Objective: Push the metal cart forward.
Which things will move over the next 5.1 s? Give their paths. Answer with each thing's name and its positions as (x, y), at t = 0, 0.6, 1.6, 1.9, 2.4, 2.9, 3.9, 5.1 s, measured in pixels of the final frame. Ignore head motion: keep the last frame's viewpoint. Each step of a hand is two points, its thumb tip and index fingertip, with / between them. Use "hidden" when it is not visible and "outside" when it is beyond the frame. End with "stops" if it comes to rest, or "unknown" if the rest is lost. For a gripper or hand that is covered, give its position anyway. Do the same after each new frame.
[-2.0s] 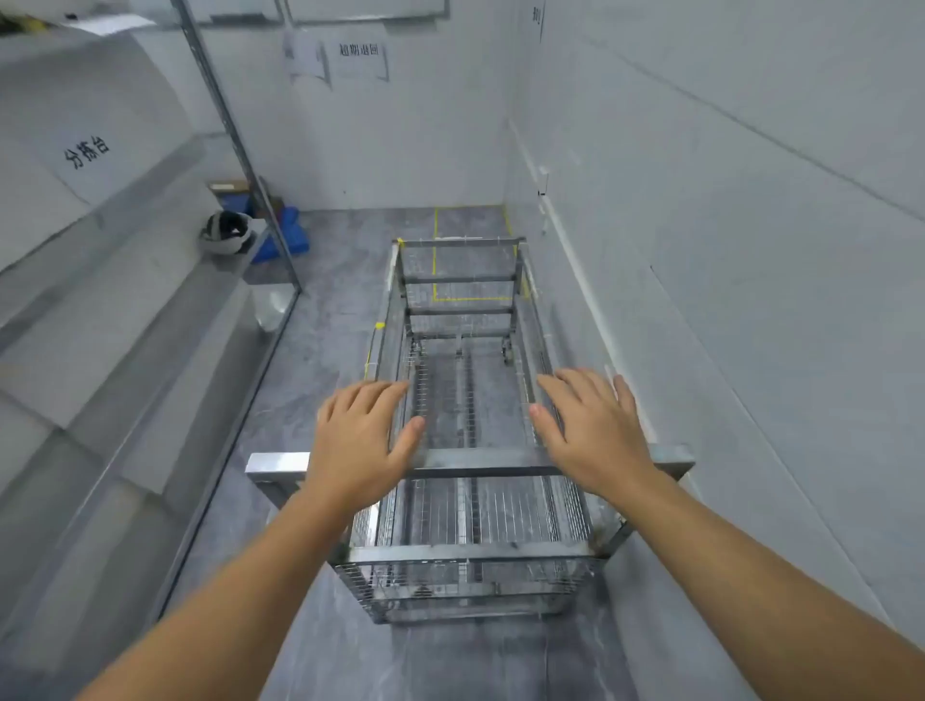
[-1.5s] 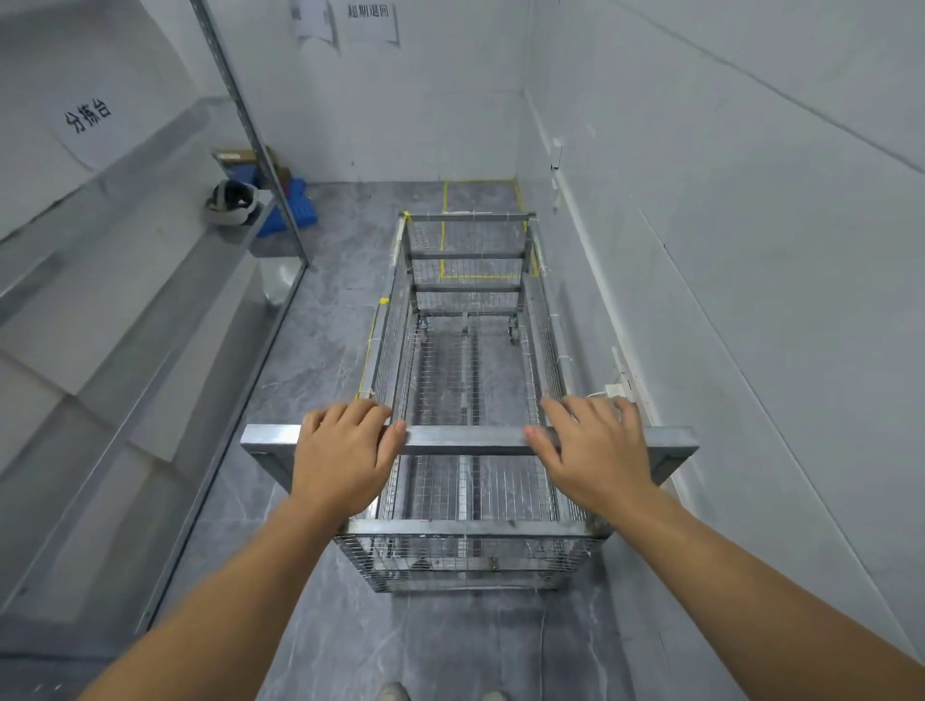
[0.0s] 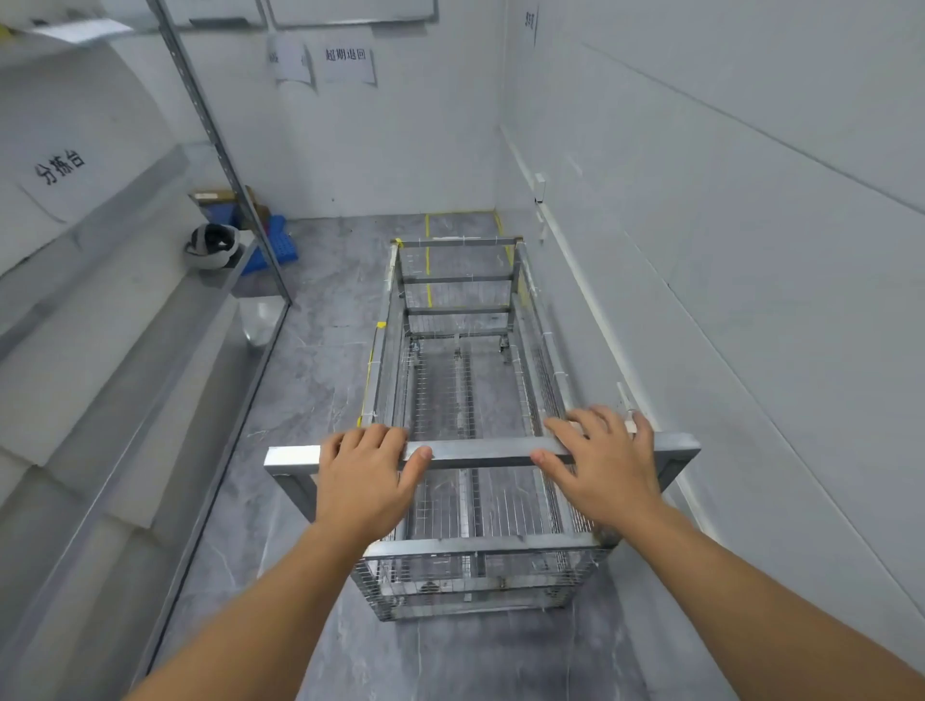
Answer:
metal wire-mesh cart: (465, 426) (453, 373) (448, 280) (438, 253) (443, 221) (449, 198) (441, 154) (445, 123)
left hand: (421, 446)/(406, 452) (406, 388)/(396, 395) (407, 287)/(398, 293) (405, 260)/(398, 261) (407, 229)/(397, 231) (423, 205)/(413, 213) (420, 164)/(410, 170) (435, 129)/(428, 136)
right hand: (539, 445)/(545, 422) (506, 386)/(517, 371) (480, 282)/(493, 277) (475, 257)/(489, 253) (472, 230)/(480, 228) (482, 205)/(487, 206) (469, 160)/(476, 166) (476, 125)/(485, 133)

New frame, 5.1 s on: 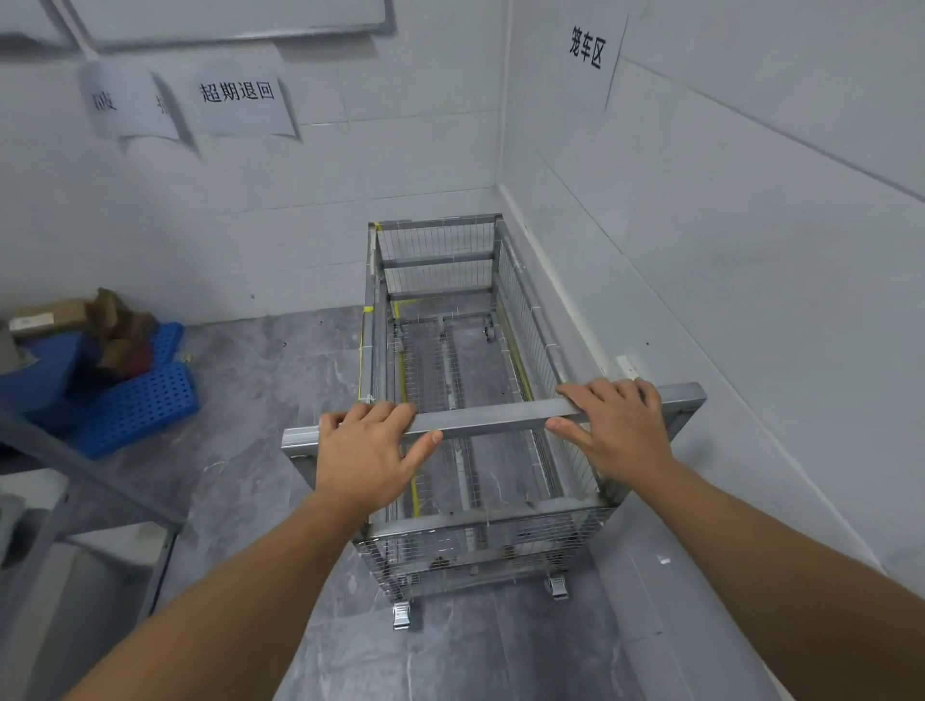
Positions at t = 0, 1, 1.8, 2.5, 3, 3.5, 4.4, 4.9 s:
metal wire-mesh cart: (460, 400) (457, 311) (428, 281) (428, 276) (428, 282) (433, 280) (429, 278) (423, 280)
left hand: (434, 430)/(411, 419) (412, 323)/(394, 323) (391, 286)/(381, 287) (395, 271)/(387, 274) (397, 271)/(387, 271) (400, 269)/(389, 273) (397, 271)/(385, 278) (399, 281)/(378, 292)
right hand: (552, 413)/(560, 390) (505, 321)/(516, 309) (476, 284)/(489, 274) (486, 264)/(493, 268) (490, 260)/(495, 268) (493, 260)/(495, 268) (482, 273)/(493, 266) (480, 277)/(499, 278)

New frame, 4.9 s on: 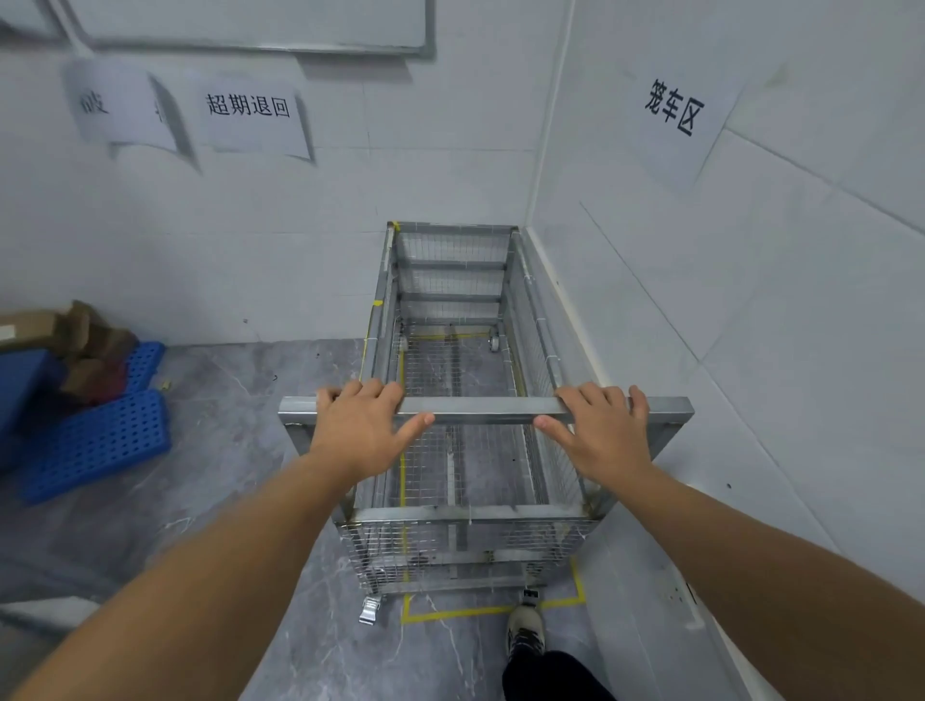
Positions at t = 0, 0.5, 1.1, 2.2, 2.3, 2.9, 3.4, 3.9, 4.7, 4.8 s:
metal wire-mesh cart: (458, 402) (466, 401) (462, 403) (491, 399) (489, 400) (467, 399) stops
left hand: (428, 409)/(396, 410) (428, 410)/(391, 411) (430, 412)/(392, 412) (429, 409)/(391, 407) (429, 410)/(396, 403) (422, 411)/(407, 387) (422, 411)/(404, 396) stops

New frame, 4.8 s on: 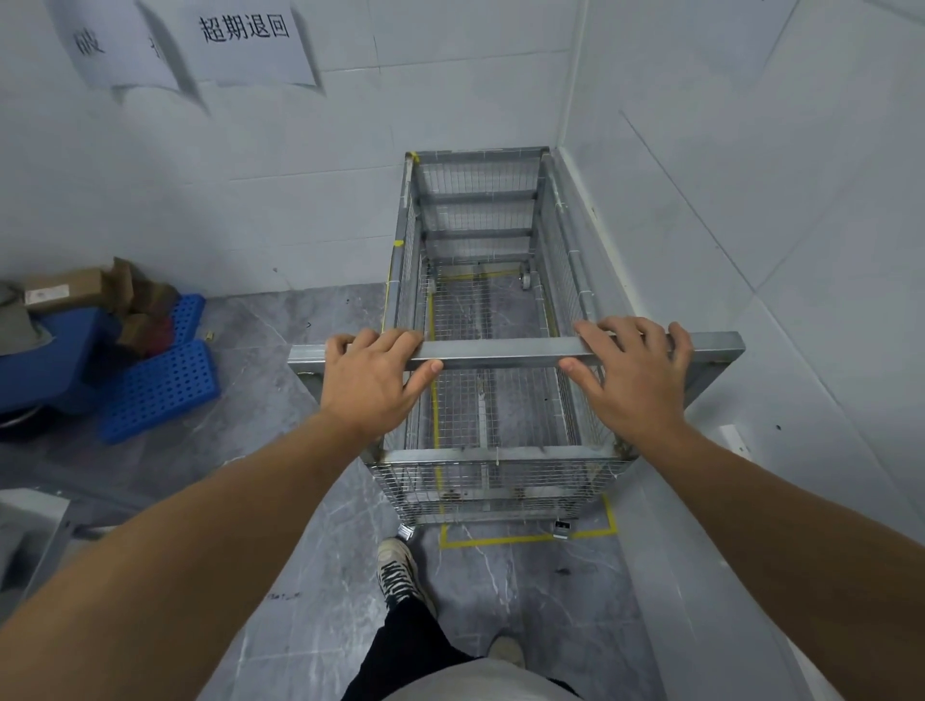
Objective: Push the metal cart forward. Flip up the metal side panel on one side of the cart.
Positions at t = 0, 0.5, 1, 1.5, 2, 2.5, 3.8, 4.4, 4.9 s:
metal wire-mesh cart: (484, 341) (480, 338) (478, 340) (488, 342) (487, 345) (457, 350) (440, 326) (390, 310) (388, 314)
left hand: (435, 358)/(415, 346) (434, 357)/(414, 348) (434, 356)/(416, 348) (433, 357)/(421, 329) (426, 352)/(415, 320) (353, 340)/(345, 323) (339, 346)/(357, 322) (339, 334)/(363, 319) (363, 346)/(390, 327)
right hand: (569, 355)/(583, 329) (567, 357)/(584, 329) (570, 354)/(586, 328) (566, 356)/(579, 328) (572, 347)/(579, 319) (560, 347)/(579, 320) (533, 349)/(574, 327) (495, 330)/(563, 325) (528, 328)/(593, 325)

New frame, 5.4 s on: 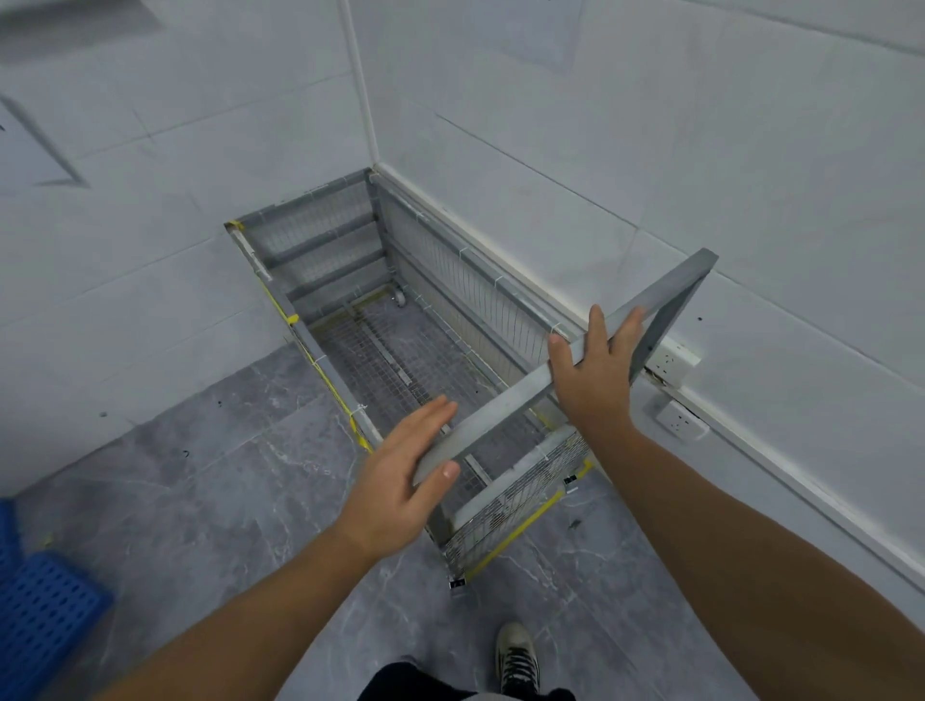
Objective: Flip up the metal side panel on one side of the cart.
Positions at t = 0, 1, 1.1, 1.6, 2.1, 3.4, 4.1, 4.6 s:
metal wire-mesh cart: (422, 376) (365, 361) (362, 357) (362, 333) (362, 331) (356, 334) (366, 327) (325, 322)
left hand: (455, 454)/(454, 403) (411, 492)/(435, 425) (411, 487)/(431, 421) (388, 454)/(411, 411) (386, 455)/(412, 417) (347, 478)/(382, 438) (372, 448)/(404, 421) (393, 427)/(418, 388)
right hand: (553, 335)/(593, 308) (473, 411)/(548, 384) (468, 409)/(545, 383) (466, 403)/(526, 373) (450, 397)/(521, 379) (397, 461)/(458, 433) (453, 452)/(504, 421) (464, 406)/(527, 393)

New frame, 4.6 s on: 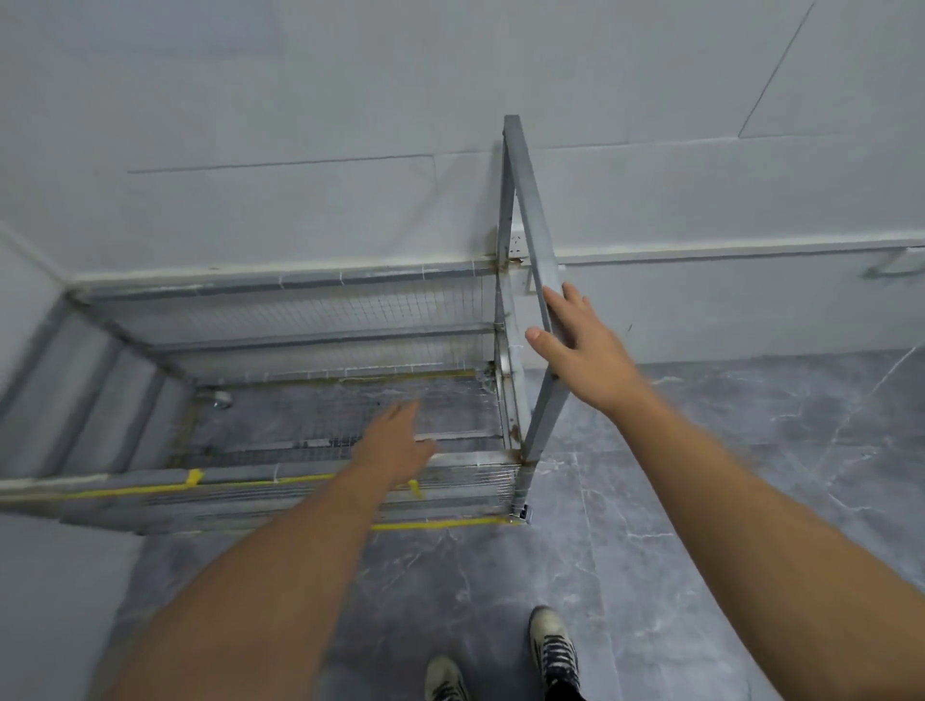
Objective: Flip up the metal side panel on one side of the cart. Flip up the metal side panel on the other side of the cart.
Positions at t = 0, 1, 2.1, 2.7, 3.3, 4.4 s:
metal wire-mesh cart: (318, 397) (252, 440) (250, 405) (267, 390) stops
left hand: (435, 436)/(413, 394) (229, 480)/(194, 438) (224, 501)/(209, 468) (219, 515)/(204, 468) (225, 482)/(219, 457) (225, 477)/(223, 450)
right hand: (529, 326)/(547, 283) (333, 427)/(346, 381) (317, 488)/(334, 463) (322, 496)/(345, 455) (325, 486)/(343, 459) (331, 468)/(340, 444)

